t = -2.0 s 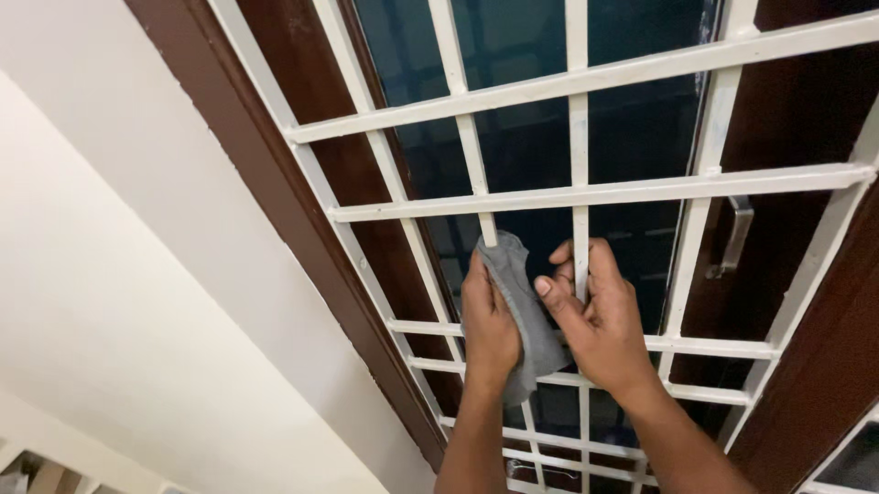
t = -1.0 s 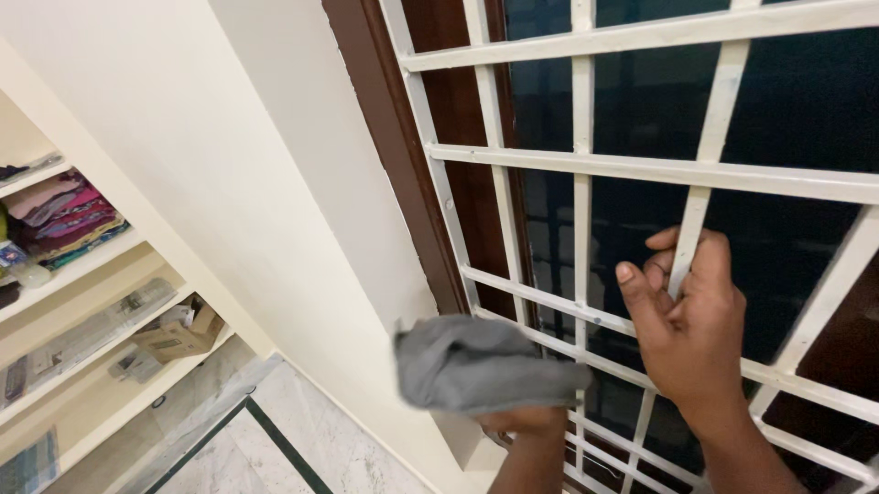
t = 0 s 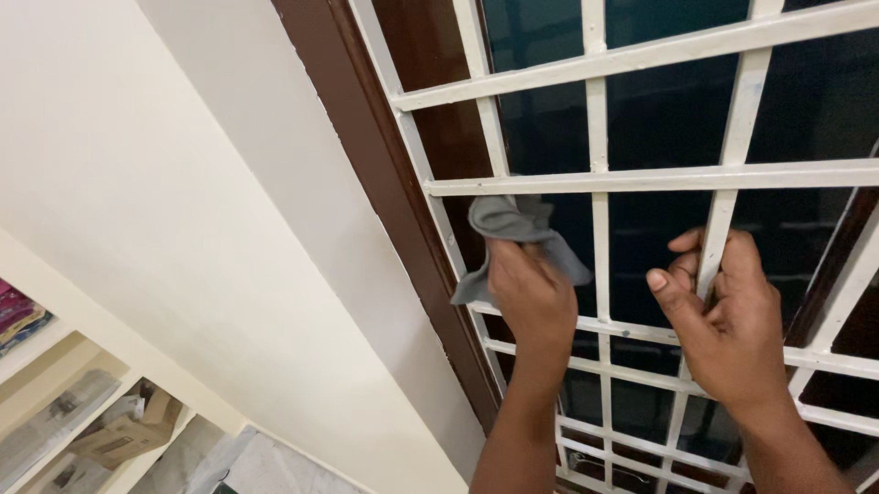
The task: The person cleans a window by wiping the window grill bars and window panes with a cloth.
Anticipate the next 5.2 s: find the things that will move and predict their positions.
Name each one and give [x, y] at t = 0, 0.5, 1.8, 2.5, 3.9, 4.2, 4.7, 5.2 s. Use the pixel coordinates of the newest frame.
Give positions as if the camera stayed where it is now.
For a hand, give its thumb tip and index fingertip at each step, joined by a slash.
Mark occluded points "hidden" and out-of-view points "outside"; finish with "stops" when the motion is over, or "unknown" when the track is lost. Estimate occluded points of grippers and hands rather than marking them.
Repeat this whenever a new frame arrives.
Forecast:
grey cleaning cloth: [519, 233] [540, 248] [512, 274] [523, 303] [612, 292] [571, 333] [690, 428] [781, 316]
left hand: [534, 230]/[524, 228] [519, 239]/[518, 238] [519, 290]/[522, 294] [590, 347]/[510, 306] [604, 288]/[589, 271] [546, 368]/[548, 352] [591, 327]/[588, 309] [643, 297]/[600, 244]
right hand: [653, 275]/[677, 250] [646, 270]/[669, 249] [637, 263]/[660, 243] [633, 248]/[659, 227] [635, 267]/[654, 246] [619, 306]/[673, 244] [725, 443]/[744, 436] [694, 294]/[705, 269]

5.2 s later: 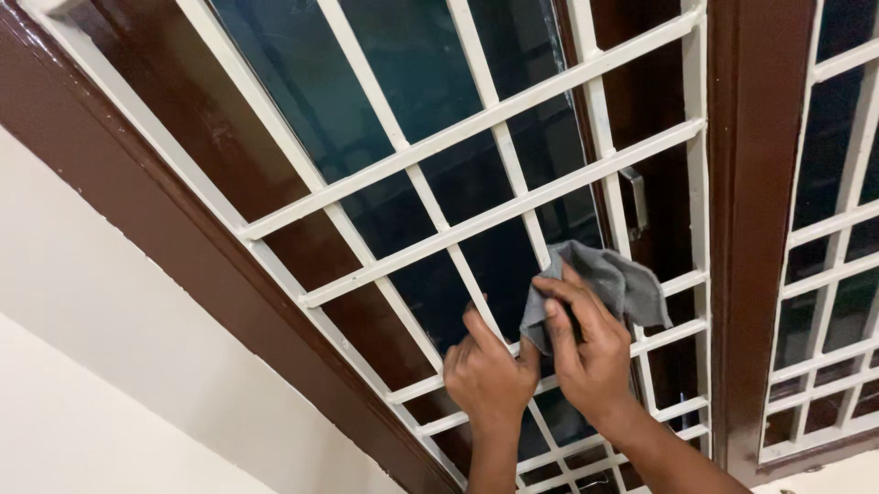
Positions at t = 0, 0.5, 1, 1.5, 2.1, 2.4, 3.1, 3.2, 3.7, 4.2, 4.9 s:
grey cleaning cloth: [597, 285] [539, 311] [551, 292] [576, 318] [602, 224] [607, 233] [601, 265] [600, 273] [589, 212] [642, 284] [690, 303]
left hand: [523, 323]/[473, 303] [545, 360]/[466, 299] [502, 326]/[468, 305] [489, 324]/[464, 303] [491, 319]/[468, 302] [488, 317]/[465, 299] [496, 313]/[465, 294] [499, 315]/[464, 298] [496, 312]/[467, 293] [496, 311]/[467, 292] [510, 317]/[470, 293]
right hand: [548, 301]/[543, 282] [534, 287]/[541, 281] [536, 224]/[526, 232] [635, 334]/[644, 284] [608, 220]/[653, 176] [618, 243]/[631, 228] [604, 266]/[623, 271] [595, 273]/[616, 275] [605, 191]/[612, 187] [618, 326]/[624, 309] [680, 331]/[675, 313]

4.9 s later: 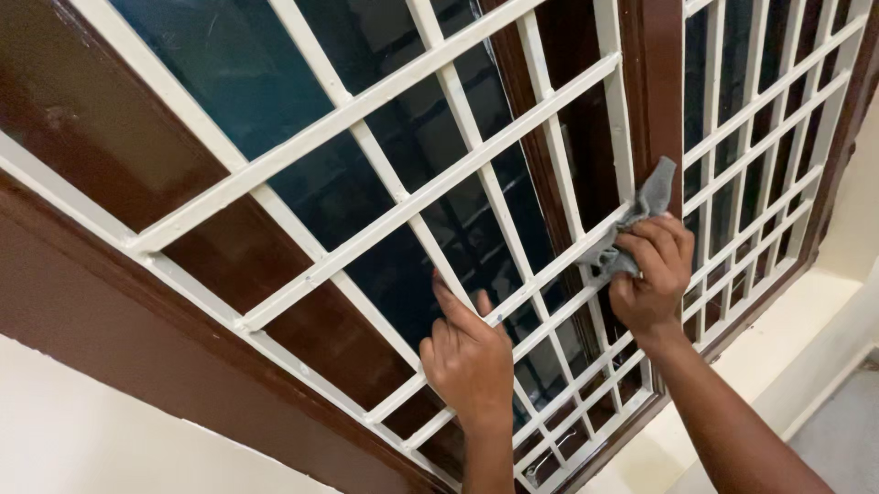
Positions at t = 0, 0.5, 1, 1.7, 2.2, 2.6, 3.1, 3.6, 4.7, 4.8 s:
grey cleaning cloth: [629, 231] [553, 257] [617, 102] [567, 206] [555, 176] [552, 213] [477, 207] [503, 228] [417, 270] [423, 278]
left hand: [474, 293]/[427, 278] [480, 288]/[430, 278] [474, 286]/[432, 277] [462, 291]/[428, 283] [460, 291]/[426, 280] [461, 291]/[424, 283] [459, 295]/[425, 289] [459, 298]/[426, 287] [430, 384]/[379, 371] [430, 386]/[379, 374]
right hand: [627, 259]/[619, 243] [554, 269]/[564, 258] [630, 123]/[629, 115] [583, 236]/[577, 197] [557, 172]/[565, 120] [560, 211]/[567, 202] [480, 198]/[485, 163] [484, 203]/[474, 202] [404, 249]/[378, 219] [408, 267]/[386, 256]

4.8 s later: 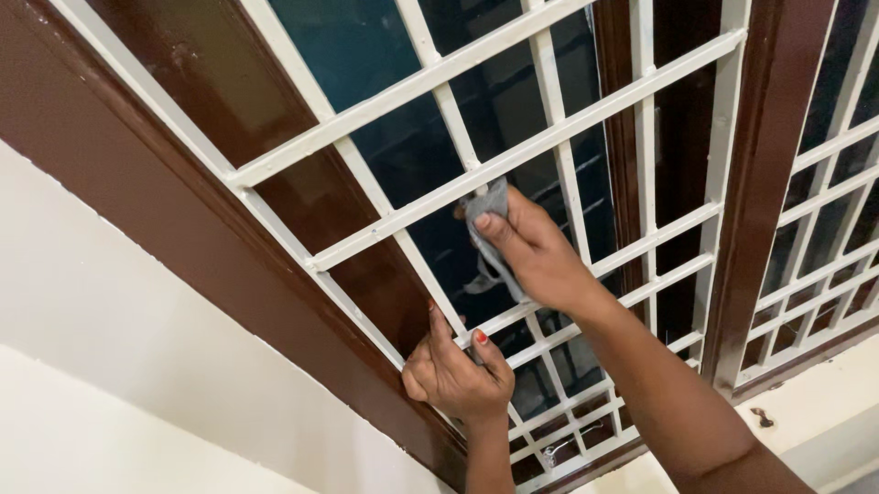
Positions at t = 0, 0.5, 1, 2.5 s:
grey cleaning cloth: [488, 231] [505, 299] [416, 284] [612, 272]
left hand: [475, 330]/[431, 310] [465, 425]/[423, 392] [468, 442]/[428, 414] [448, 306]/[400, 296]
right hand: [476, 217]/[458, 204] [483, 325]/[482, 278] [413, 286]/[421, 268] [593, 304]/[586, 297]

